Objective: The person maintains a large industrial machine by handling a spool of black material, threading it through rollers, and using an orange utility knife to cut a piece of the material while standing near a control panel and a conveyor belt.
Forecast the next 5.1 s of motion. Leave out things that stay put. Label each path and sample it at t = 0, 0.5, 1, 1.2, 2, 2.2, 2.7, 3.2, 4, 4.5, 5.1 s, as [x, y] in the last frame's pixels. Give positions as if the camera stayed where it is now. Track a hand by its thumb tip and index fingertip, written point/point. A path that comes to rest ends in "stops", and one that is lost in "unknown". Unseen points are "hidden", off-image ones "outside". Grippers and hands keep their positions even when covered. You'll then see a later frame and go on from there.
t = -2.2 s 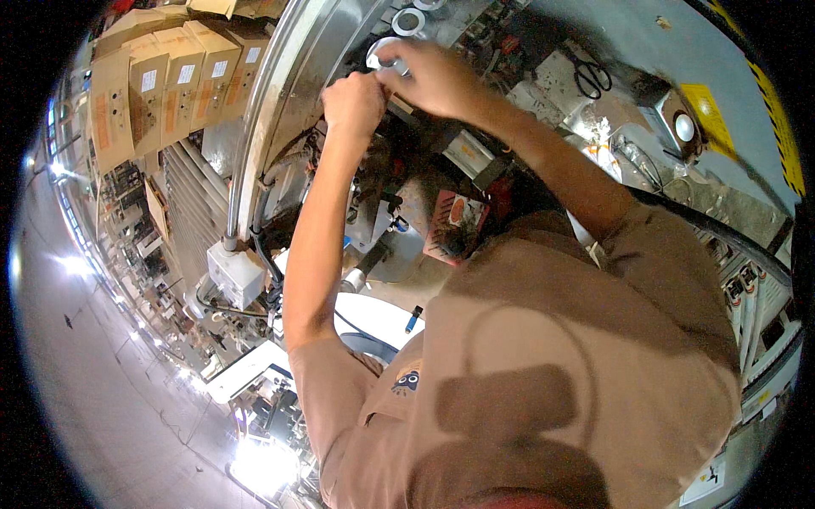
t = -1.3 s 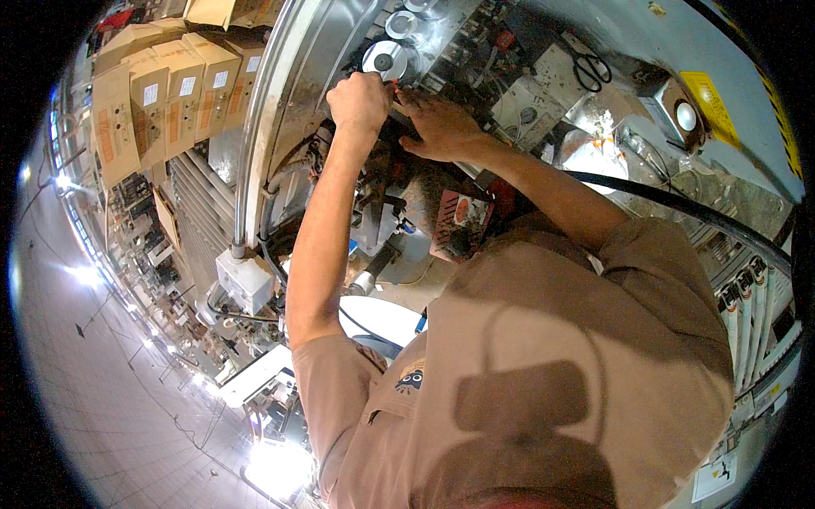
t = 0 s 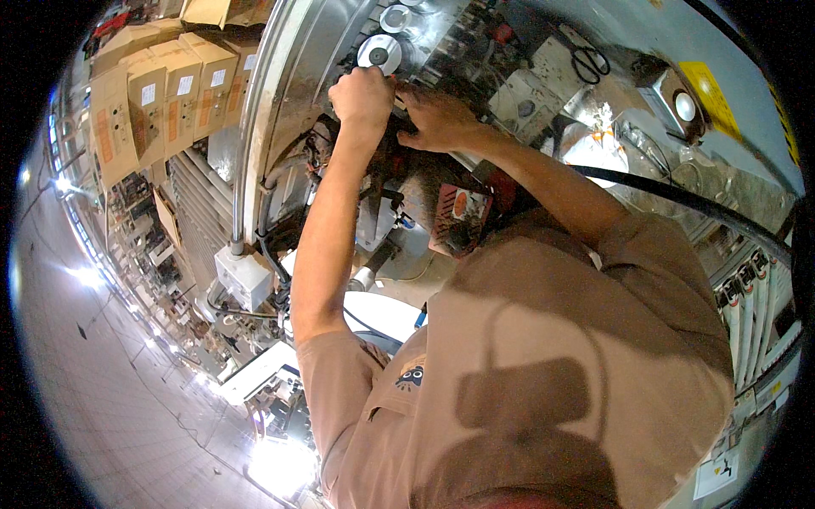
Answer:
orange and black utility knife: hidden hidden hidden hidden [374, 76] [394, 87] [393, 87] [391, 82] stops
left hand: [383, 82]/[369, 88] [377, 84]/[369, 90] [389, 79]/[369, 87] [390, 80]/[369, 88] [383, 82]/[358, 87] [401, 96]/[374, 98] [395, 96]/[370, 99] [375, 83]/[364, 89] stops
right hand: [402, 138]/[401, 93] [403, 138]/[394, 96] [400, 140]/[397, 102] [400, 140]/[396, 101] [421, 73]/[426, 60] [437, 61]/[430, 67] [521, 38]/[505, 43] [403, 107]/[411, 76] [417, 116]/[408, 81] [416, 117]/[409, 82] [414, 121]/[409, 91]

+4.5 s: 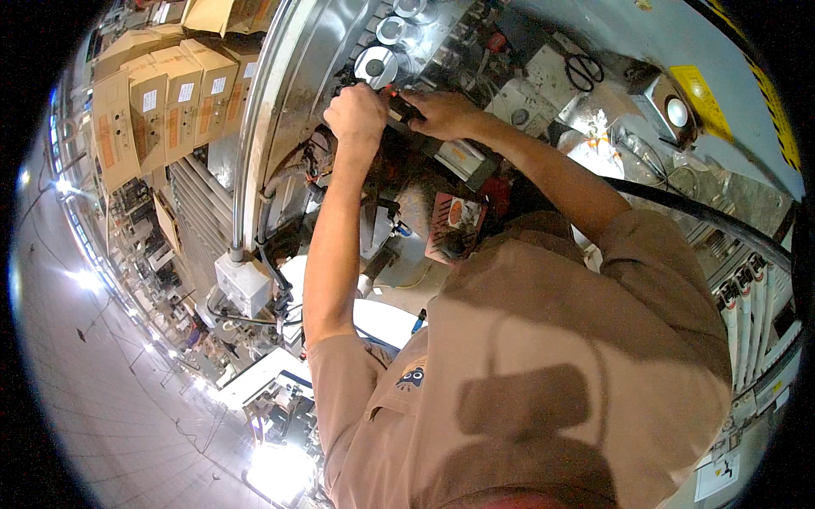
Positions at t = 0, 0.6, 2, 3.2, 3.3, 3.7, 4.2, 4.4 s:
orange and black utility knife: [391, 93] [391, 92] [379, 75] [397, 69] [397, 65] [388, 50] [399, 57] [386, 56]
left hand: [374, 97]/[363, 102] [377, 96]/[363, 102] [382, 86]/[361, 87] [394, 58]/[370, 52] [394, 62]/[367, 56] [383, 53]/[355, 48] [393, 65]/[376, 58] [380, 62]/[358, 57]
right hand: [412, 127]/[404, 92] [409, 131]/[405, 101] [508, 43]/[490, 44] [424, 52]/[422, 28] [427, 48]/[425, 25] [454, 42]/[450, 24] [409, 59]/[406, 52] [435, 34]/[431, 19]

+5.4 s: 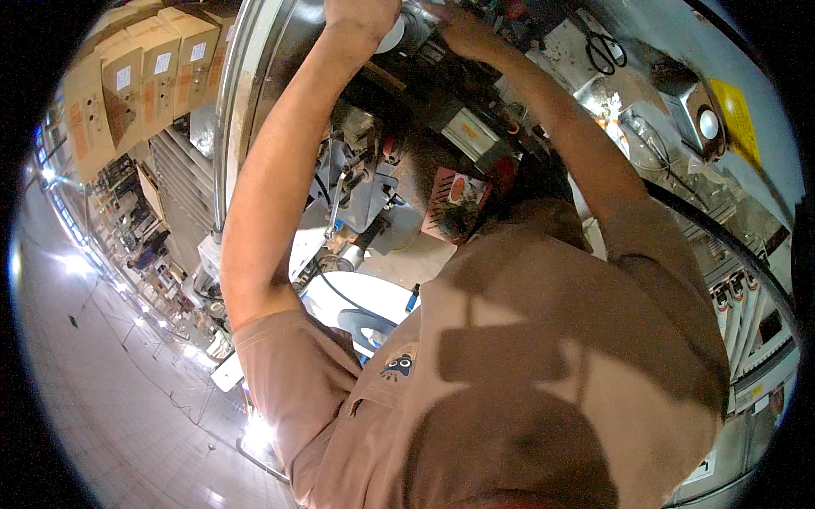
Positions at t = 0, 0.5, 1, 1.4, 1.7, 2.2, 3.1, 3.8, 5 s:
left hand: outside outside outside outside outside outside outside [389, 1]/[374, 1] [400, 13]/outside
right hand: [446, 19]/outside [438, 33]/[434, 1] [459, 24]/outside outside outside [427, 19]/outside [429, 18]/outside [434, 26]/outside [445, 20]/outside

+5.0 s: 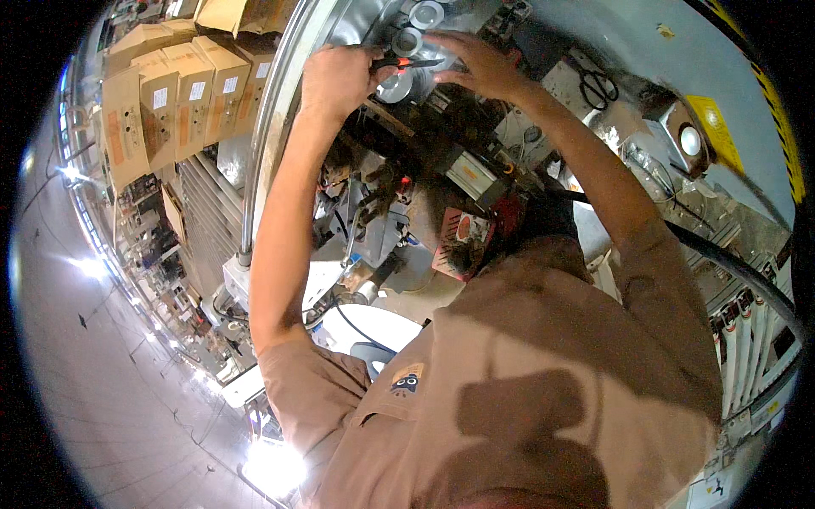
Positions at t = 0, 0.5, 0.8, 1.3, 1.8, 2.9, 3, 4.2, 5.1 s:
orange and black utility knife: [397, 62] [391, 113] [373, 93] hidden hidden hidden hidden hidden hidden
left hand: [397, 75]/[376, 62] [389, 126]/[368, 112] [373, 101]/[349, 96] [395, 48]/[387, 48] [406, 50]/[392, 49] [420, 22]/[411, 29] [412, 26]/[403, 34] [408, 26]/[401, 30] [423, 18]/[415, 23]
right hand: [436, 77]/[430, 41] [452, 99]/[453, 93] outside [447, 63]/[442, 43] [452, 60]/[449, 35] [460, 50]/[456, 26] [456, 55]/[448, 32] [444, 43]/[451, 19] [455, 54]/[452, 25]

